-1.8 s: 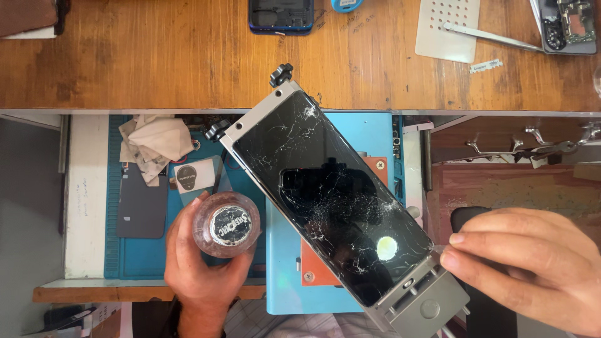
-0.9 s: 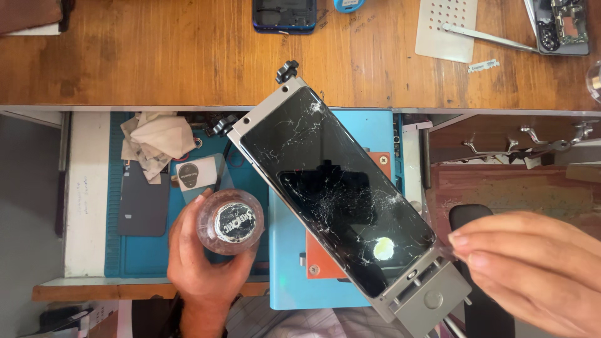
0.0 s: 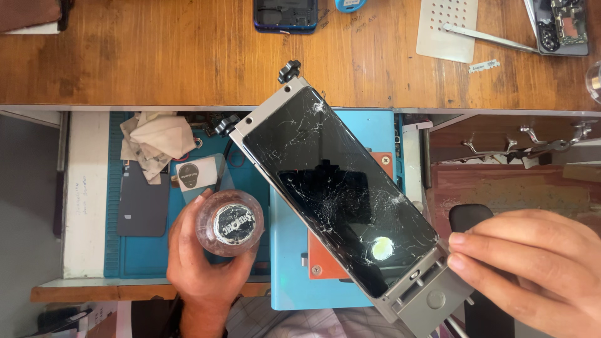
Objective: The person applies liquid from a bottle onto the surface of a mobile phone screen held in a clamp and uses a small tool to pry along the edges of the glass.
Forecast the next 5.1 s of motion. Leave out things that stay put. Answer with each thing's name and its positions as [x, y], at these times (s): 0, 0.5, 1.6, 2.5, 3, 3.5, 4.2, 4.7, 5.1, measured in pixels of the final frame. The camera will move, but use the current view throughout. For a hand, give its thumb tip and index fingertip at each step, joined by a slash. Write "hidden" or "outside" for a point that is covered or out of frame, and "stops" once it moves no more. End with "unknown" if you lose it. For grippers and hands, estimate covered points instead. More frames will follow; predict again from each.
plastic bottle of reddish liquid: [230, 223] [229, 222] [229, 220] [227, 221] [223, 217] [242, 245] [325, 236] [332, 241] [209, 275]
gray clamp with cracked phone: [342, 194] [342, 194] [342, 194] [342, 194] [332, 176] [332, 163] [359, 199] stops
thin clear plastic prying sheet: [441, 231] [440, 228] [441, 226] [442, 220] [443, 309] [445, 301] [448, 288] [459, 252] [441, 254]
left hand: [251, 228]/[198, 197] [249, 227]/[198, 196] [248, 226]/[196, 196] [247, 228]/[194, 197] [253, 220]/[193, 194] [219, 225]/[159, 207] [288, 235]/[344, 203] [288, 240]/[347, 199] [256, 257]/[152, 239]
right hand: [484, 278]/[452, 256] [477, 264]/[452, 247] [463, 259]/[451, 243] [461, 254]/[467, 238] [486, 326]/[473, 303] [396, 325]/[383, 304] [448, 305]/[461, 304] [482, 266]/[494, 264] [435, 292]/[453, 282]

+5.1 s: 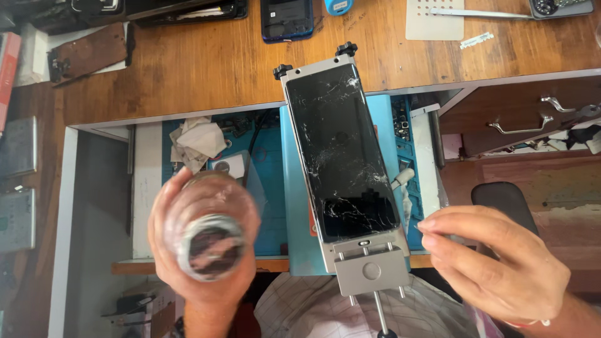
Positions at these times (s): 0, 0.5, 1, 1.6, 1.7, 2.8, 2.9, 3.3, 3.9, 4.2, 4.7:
plastic bottle of reddish liquid: [212, 221] [233, 221] [229, 218] [233, 217] stops
left hand: [252, 213]/[169, 188] [273, 221]/[205, 201] [270, 218]/[215, 199] [274, 218]/[214, 195] [276, 218]/[214, 195] [275, 218]/[217, 195] stops
right hand: [425, 250]/[432, 233] [427, 239]/[435, 224] [424, 259]/[426, 236] [422, 255]/[419, 234] [419, 252]/[415, 234] [423, 266]/[411, 244] [423, 268]/[411, 245] [427, 271]/[412, 242] [425, 276]/[410, 242] [420, 271]/[410, 240] [421, 273]/[408, 240]

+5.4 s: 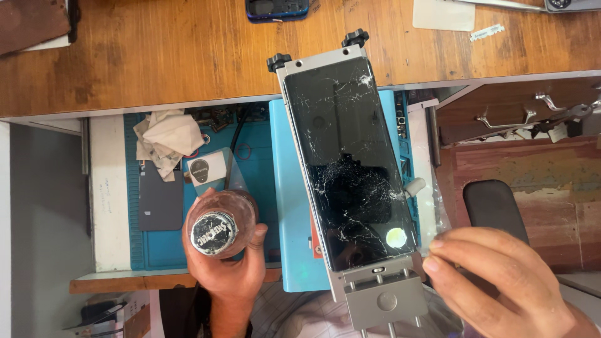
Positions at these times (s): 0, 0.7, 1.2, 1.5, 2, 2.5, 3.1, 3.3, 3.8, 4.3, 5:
thin clear plastic prying sheet: [433, 222] [446, 216] [443, 211] [440, 216] [443, 223] [439, 224] [437, 229] [436, 229] stops
right hand: [437, 287]/[428, 263] [467, 236]/[464, 220] [463, 229]/[468, 209] [479, 234]/[474, 226] [460, 252]/[483, 226] [462, 264]/[471, 251] [434, 283]/[439, 270] [435, 278]/[437, 269] [433, 276]/[437, 260] [440, 274]/[427, 263] [442, 291]/[424, 263]

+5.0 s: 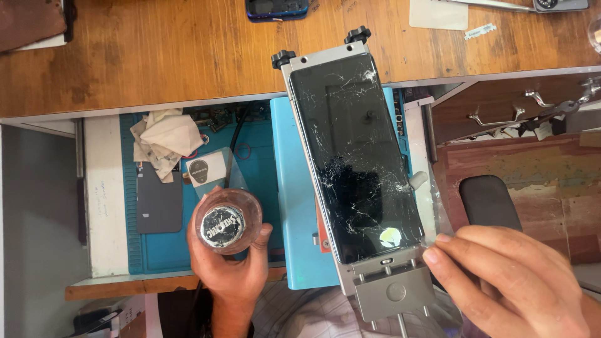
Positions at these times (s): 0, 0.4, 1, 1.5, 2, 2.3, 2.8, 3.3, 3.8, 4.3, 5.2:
right hand: [444, 281]/[427, 253] [452, 284]/[442, 254] [435, 271]/[428, 255] [441, 278]/[429, 252] [437, 271]/[430, 247] [446, 275]/[430, 251] [448, 260]/[433, 247] [438, 257]/[428, 249] [437, 252]/[430, 242] [430, 244]/[431, 241] [418, 240]/[427, 237]

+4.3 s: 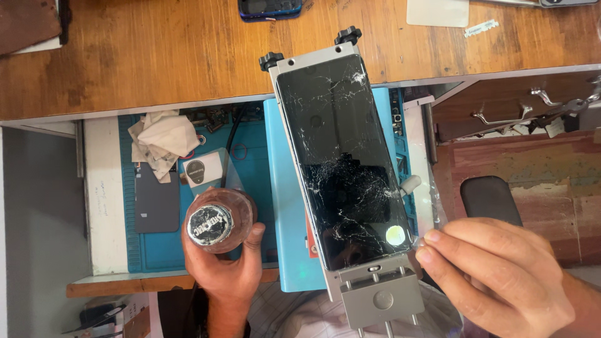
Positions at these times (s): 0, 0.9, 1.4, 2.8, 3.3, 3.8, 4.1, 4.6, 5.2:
right hand: [423, 250]/[422, 247] [411, 245]/[419, 243] [411, 248]/[420, 242] [414, 246]/[418, 249] [412, 247]/[419, 249] [411, 248]/[419, 246] [413, 245]/[418, 245] [419, 253]/[429, 247] [418, 259]/[417, 250]

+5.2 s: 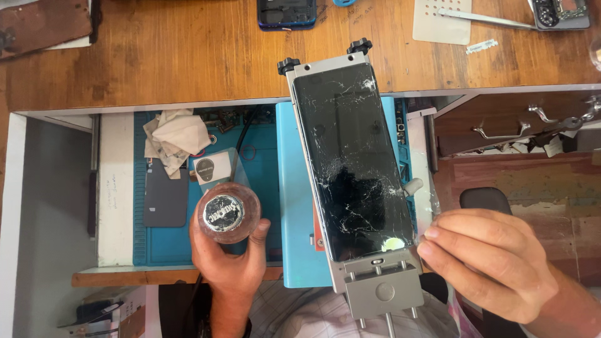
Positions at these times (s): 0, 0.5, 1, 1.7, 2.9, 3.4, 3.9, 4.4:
right hand: [422, 251]/[423, 240] [420, 239]/[423, 228] [421, 255]/[433, 242] [423, 252]/[428, 244] [422, 252]/[430, 248] [421, 248]/[427, 246] [415, 250]/[426, 240] [413, 248]/[423, 235]

